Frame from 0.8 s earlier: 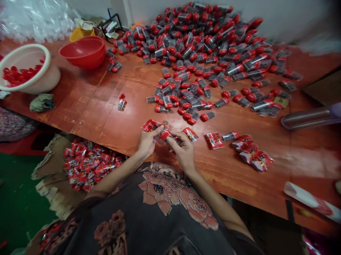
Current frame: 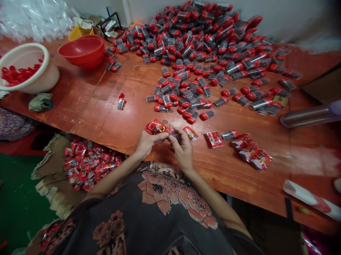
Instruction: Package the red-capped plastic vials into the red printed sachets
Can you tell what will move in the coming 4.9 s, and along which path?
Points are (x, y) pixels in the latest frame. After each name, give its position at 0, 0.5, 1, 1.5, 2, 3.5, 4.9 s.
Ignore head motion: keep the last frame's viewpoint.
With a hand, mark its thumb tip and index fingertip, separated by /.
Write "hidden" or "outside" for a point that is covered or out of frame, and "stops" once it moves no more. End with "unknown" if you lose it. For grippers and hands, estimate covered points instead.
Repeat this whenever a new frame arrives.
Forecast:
stack of red printed sachets: (152, 127) (150, 126) (153, 126) (156, 130) (157, 132) (144, 126) (146, 124)
red printed sachet: (161, 128) (160, 126) (161, 125) (165, 130) (168, 132) (176, 145) hidden
red-capped plastic vial: (167, 101) (167, 101) (167, 101) (167, 101) (167, 101) (165, 110) (165, 135)
left hand: (167, 134)/(164, 129) (166, 131)/(163, 127) (166, 132)/(163, 128) (171, 137)/(166, 132) (169, 135)/(166, 132) (148, 120)/(146, 120) (160, 130)/(157, 124)
right hand: (171, 137)/(172, 127) (169, 140)/(171, 126) (170, 142)/(169, 131) (171, 141)/(171, 129) (174, 138)/(174, 135) (163, 114)/(160, 111) (166, 132)/(162, 131)

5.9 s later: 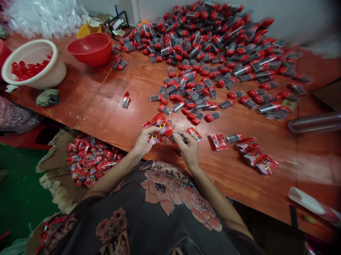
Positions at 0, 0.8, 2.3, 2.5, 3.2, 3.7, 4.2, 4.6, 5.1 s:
stack of red printed sachets: (152, 130) (153, 129) (157, 124) (157, 125) (158, 128) (161, 132) (160, 135) (159, 128) (148, 126)
red-capped plastic vial: (173, 135) (174, 132) (175, 133) (175, 134) (178, 135) (179, 139) hidden hidden hidden
red printed sachet: (162, 124) (167, 127) (163, 125) (163, 126) (166, 127) (170, 135) (184, 141) hidden hidden
left hand: (161, 128)/(161, 126) (164, 125)/(163, 124) (171, 134)/(166, 129) (172, 135)/(167, 130) (173, 132)/(169, 129) (175, 142)/(172, 136) (169, 133)/(167, 127) (168, 126)/(165, 123) (153, 121)/(151, 121)
right hand: (174, 134)/(171, 133) (176, 134)/(173, 130) (172, 138)/(173, 126) (171, 139)/(172, 126) (172, 139)/(173, 127) (175, 141)/(178, 140) (197, 138)/(200, 137) (169, 132)/(169, 123) (164, 114)/(162, 110)

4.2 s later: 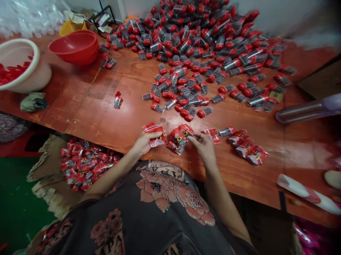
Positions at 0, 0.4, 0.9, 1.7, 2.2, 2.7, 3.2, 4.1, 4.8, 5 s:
stack of red printed sachets: (153, 135) (152, 128) (141, 126) (143, 127) (143, 125) (143, 124) (142, 127) (145, 131) (147, 127) (150, 126)
red-capped plastic vial: (158, 108) (158, 108) (156, 109) (161, 126) (162, 132) (159, 135) (162, 133) (165, 132) (165, 132) (167, 135)
red printed sachet: hidden hidden hidden hidden hidden (149, 124) (152, 124) (156, 125) stops
left hand: (162, 132)/(160, 126) (160, 125)/(157, 122) (145, 121)/(144, 120) (148, 119)/(147, 119) (156, 126)/(151, 120) (154, 123)/(149, 123) (156, 126)/(151, 125) (153, 125)/(153, 123) (161, 131)/(157, 126) (164, 133)/(160, 128)
right hand: (190, 135)/(193, 133) (162, 130)/(162, 121) (157, 112)/(154, 109) (160, 130)/(158, 119) (161, 136)/(156, 125) (162, 139)/(158, 129) (164, 136)/(162, 126) (168, 137)/(169, 127) (165, 138)/(166, 124) (164, 139)/(164, 125)

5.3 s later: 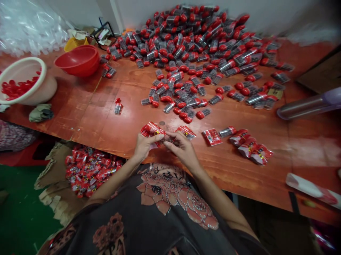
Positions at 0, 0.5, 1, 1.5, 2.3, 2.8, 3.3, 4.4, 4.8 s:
stack of red printed sachets: (149, 130) (148, 130) (154, 130) (152, 135) (152, 149) (151, 160) (65, 199) (148, 131) (144, 127)
red printed sachet: (157, 130) (155, 128) (159, 131) (162, 133) (177, 140) hidden hidden hidden hidden
bunch of filled red sachets: (186, 132) (186, 132) (186, 132) (186, 132) (181, 140) (166, 146) (89, 179) hidden hidden
left hand: (163, 135)/(158, 128) (160, 130)/(155, 130) (167, 138)/(161, 131) (166, 139)/(162, 135) (161, 144)/(159, 140) (155, 157)/(155, 148) (67, 188)/(55, 190) (153, 125)/(150, 124) (147, 120)/(145, 120)
right hand: (165, 142)/(163, 133) (165, 143)/(163, 134) (164, 144)/(166, 130) (165, 145)/(166, 132) (182, 145)/(188, 127) (162, 154)/(161, 141) (92, 183)/(83, 172) (159, 128)/(153, 122) (160, 111)/(164, 107)

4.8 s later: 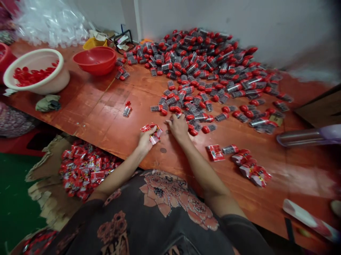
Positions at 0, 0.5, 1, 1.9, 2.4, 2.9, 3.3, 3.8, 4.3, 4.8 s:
stack of red printed sachets: (152, 132) (155, 132) (157, 132) (165, 132) (164, 136) (168, 140) (170, 143) (169, 140) (167, 137) (164, 136)
red-capped plastic vial: (175, 118) (177, 135) (173, 139) (179, 142) (179, 143) (179, 144) (182, 149) (187, 145) hidden hidden
red printed sachet: hidden hidden (165, 134) (171, 134) (174, 136) (177, 139) (181, 145) (188, 144) (190, 144) hidden
red-capped plastic vial: hidden hidden hidden hidden hidden hidden hidden (197, 130) (196, 130) (185, 143)
left hand: (157, 127)/(154, 126) (158, 126)/(156, 125) (165, 127)/(162, 127) (179, 139)/(173, 136) (176, 137)/(172, 132) (179, 142)/(174, 138) (182, 144)/(177, 142) (176, 140)/(174, 135) (176, 134)/(172, 133) (171, 130)/(169, 130)
right hand: (169, 119)/(172, 116) (177, 140)/(176, 129) (174, 144)/(174, 134) (179, 144)/(180, 139) (179, 148)/(179, 137) (179, 148)/(181, 148) (179, 150)/(182, 151) (182, 145)/(183, 141) (197, 132)/(191, 127) (180, 145)/(180, 138)

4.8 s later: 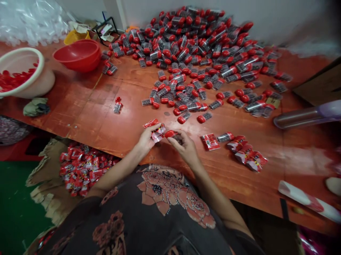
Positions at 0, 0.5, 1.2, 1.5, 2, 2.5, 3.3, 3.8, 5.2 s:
stack of red printed sachets: (155, 130) (153, 128) (155, 128) (155, 130) (157, 128) (159, 128) (156, 125) (155, 126) (159, 138)
left hand: (161, 123)/(159, 123) (165, 126)/(161, 126) (168, 138)/(166, 128) (169, 132)/(165, 130) (171, 134)/(167, 129) (173, 135)/(169, 132) (172, 135)/(168, 132) (170, 135)/(164, 133) (167, 132)/(166, 130)
right hand: (170, 138)/(171, 131) (169, 136)/(171, 133) (174, 135)/(175, 132) (173, 135)/(175, 132) (173, 138)/(174, 130) (171, 140)/(174, 133) (172, 140)/(173, 129) (171, 142)/(172, 131) (176, 133)/(169, 123)

